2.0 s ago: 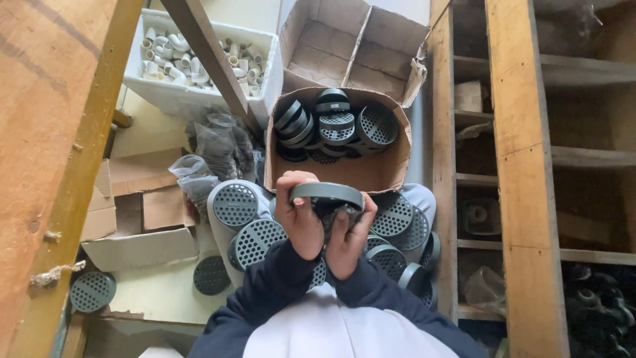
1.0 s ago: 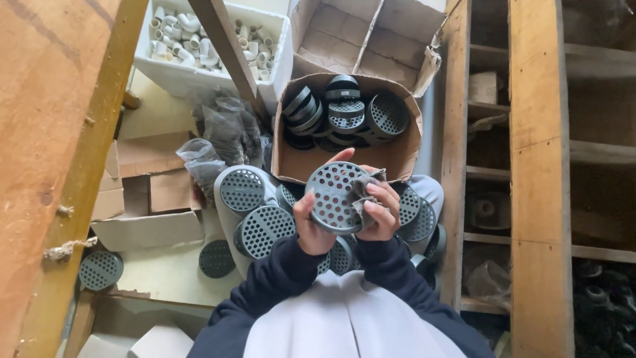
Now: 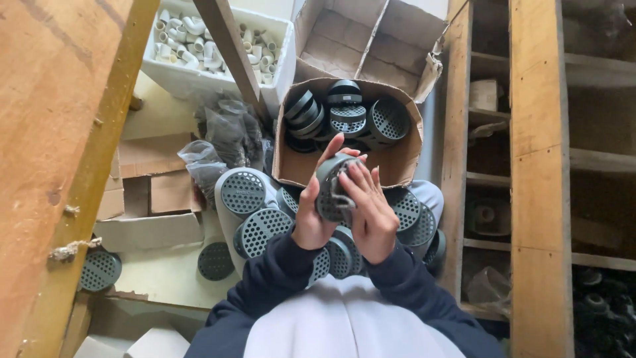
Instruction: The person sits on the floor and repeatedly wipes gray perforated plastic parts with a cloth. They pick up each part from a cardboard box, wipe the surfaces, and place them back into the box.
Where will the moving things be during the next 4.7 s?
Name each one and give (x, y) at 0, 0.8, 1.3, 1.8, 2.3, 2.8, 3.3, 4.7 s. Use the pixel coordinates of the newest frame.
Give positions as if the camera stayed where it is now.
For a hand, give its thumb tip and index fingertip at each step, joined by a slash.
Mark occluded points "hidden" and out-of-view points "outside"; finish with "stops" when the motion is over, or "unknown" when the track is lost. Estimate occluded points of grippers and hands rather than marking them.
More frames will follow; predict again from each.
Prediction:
gray cloth: (343, 194) (339, 191) (355, 165) (321, 216) (338, 207) (325, 172) (335, 186) (334, 246)
gray perforated plastic cap: (336, 187) (331, 189) (341, 199) (315, 185) (322, 176) (323, 179) (327, 182) (332, 229)
left hand: (311, 181)/(336, 138) (307, 178)/(333, 139) (322, 190)/(339, 155) (255, 159)/(292, 163) (297, 172)/(315, 136) (292, 167)/(320, 138) (299, 173)/(321, 141) (310, 223)/(330, 185)
right hand: (356, 200)/(339, 176) (351, 197)/(335, 173) (363, 167)/(351, 142) (342, 205)/(346, 176) (335, 211)/(329, 202) (337, 194)/(320, 182) (335, 195)/(327, 192) (343, 244)/(337, 235)

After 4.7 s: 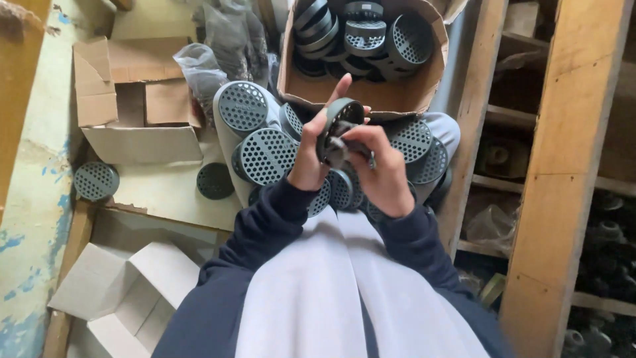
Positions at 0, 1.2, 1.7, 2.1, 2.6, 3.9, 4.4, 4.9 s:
gray cloth: (340, 149) (407, 127) (398, 86) (402, 80) (450, 83) (357, 54) (359, 69) (338, 115)
gray perforated plastic cap: hidden hidden (402, 70) (404, 25) (369, 83) (346, 93) (336, 89) (334, 88)
left hand: (317, 116)/(342, 80) (361, 112)/(366, 85) (398, 73)/(392, 60) (391, 3)/(386, 11) (332, 69)/(366, 39) (318, 77)/(352, 39) (301, 82)/(328, 39) (299, 74)/(341, 44)
right hand: (349, 151)/(345, 134) (415, 97)/(411, 94) (402, 68)/(404, 60) (406, 54)/(407, 48) (523, 59)/(486, 51) (369, 60)/(356, 60) (367, 77)/(360, 76) (345, 112)/(335, 118)

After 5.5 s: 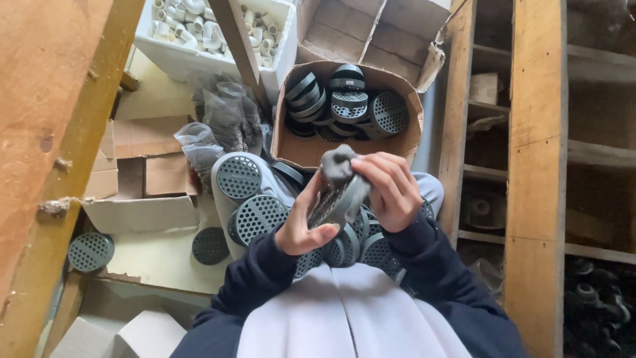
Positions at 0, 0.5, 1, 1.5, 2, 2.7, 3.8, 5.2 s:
gray cloth: (343, 174) (339, 183) (362, 157) (351, 157) (360, 144) (363, 171) (317, 177) (374, 153)
gray perforated plastic cap: (333, 202) (329, 195) (352, 195) (339, 194) (336, 168) (349, 174) (326, 161) (345, 190)
left hand: (342, 228)/(343, 164) (338, 221)/(343, 166) (345, 232)/(350, 179) (314, 197)/(337, 182) (339, 195)/(317, 159) (322, 189)/(326, 164) (289, 162)/(321, 126) (331, 176)/(346, 171)
right hand: (375, 177)/(350, 162) (346, 205)/(331, 200) (381, 174)/(374, 149) (371, 174)/(367, 160) (375, 164)/(371, 140) (385, 176)/(369, 166) (330, 206)/(318, 178) (377, 163)/(369, 153)

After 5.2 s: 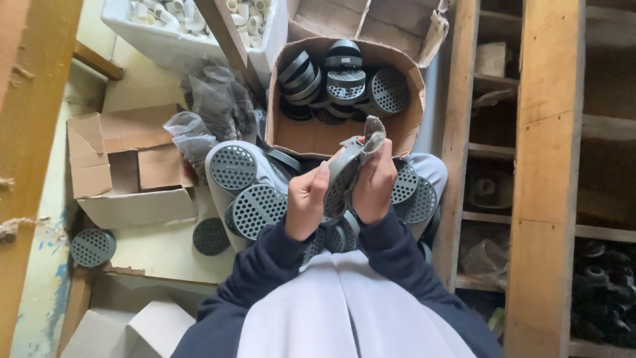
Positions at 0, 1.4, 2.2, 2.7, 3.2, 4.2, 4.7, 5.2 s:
gray cloth: (371, 139) (427, 186) (433, 127) (362, 175) (365, 178) (372, 157) (404, 159) (368, 175)
large gray perforated plastic cap: (390, 92) (387, 93) (411, 145) (329, 196) (327, 198) (322, 177) (334, 172) (328, 187)
left hand: (326, 166)/(342, 159) (379, 118)/(367, 114) (401, 157)/(398, 141) (335, 203)/(326, 186) (320, 198)/(311, 182) (304, 172)/(294, 134) (278, 155)/(298, 137) (342, 200)/(333, 166)
right hand: (374, 149)/(366, 139) (443, 186)/(441, 173) (452, 133)/(436, 121) (378, 171)/(355, 169) (377, 164)/(360, 160) (383, 160)/(384, 147) (410, 165)/(403, 152) (377, 181)/(383, 171)

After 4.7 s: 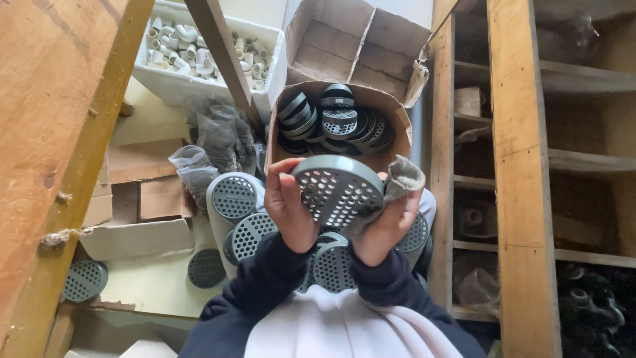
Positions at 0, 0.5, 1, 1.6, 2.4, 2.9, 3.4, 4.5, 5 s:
gray cloth: (399, 181) (367, 196) (328, 221) (303, 208) (316, 212) (309, 215) (326, 223) (316, 176) (323, 176)
large gray perforated plastic cap: (337, 191) (333, 204) (321, 171) (312, 181) (336, 195) (322, 186) (314, 183) (319, 168) (314, 164)
left hand: (286, 176)/(303, 162) (344, 217)/(336, 186) (300, 160)/(318, 151) (270, 177)/(298, 137) (298, 190)/(331, 151) (286, 185)/(314, 142) (280, 182)/(302, 137) (302, 183)/(312, 182) (293, 186)/(305, 178)
right hand: (405, 186)/(398, 176) (376, 201)/(381, 192) (331, 219)/(346, 212) (309, 230)/(295, 210) (318, 200)/(310, 200) (312, 216)/(313, 217) (327, 201)/(325, 200) (331, 190)/(316, 169) (336, 189)/(324, 168)

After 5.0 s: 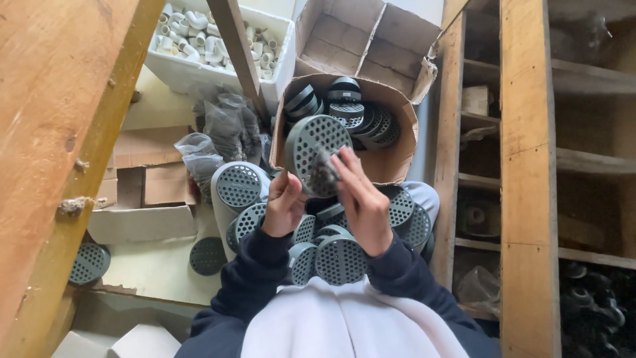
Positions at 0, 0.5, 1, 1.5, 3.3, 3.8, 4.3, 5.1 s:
gray cloth: (329, 167) (296, 191) (330, 159) (330, 161) (318, 122) (291, 109) (351, 168) (359, 192)
large gray perforated plastic cap: (319, 156) (307, 154) (315, 165) (324, 192) hidden hidden hidden hidden
gray perforated plastic cap: (299, 98) (299, 98) (299, 98) (299, 98) (299, 98) (299, 91) (325, 143) (334, 211)
left hand: (297, 178)/(309, 170) (272, 181)/(285, 176) (293, 194)/(304, 172) (300, 198)/(318, 179) (175, 61)/(179, 81) unknown
right hand: (341, 181)/(331, 159) (311, 205)/(295, 193) (345, 171)/(334, 151) (348, 169)/(336, 152) (325, 132)/(322, 118) (303, 107)/(296, 98) (353, 177)/(339, 151) (376, 194)/(366, 182)

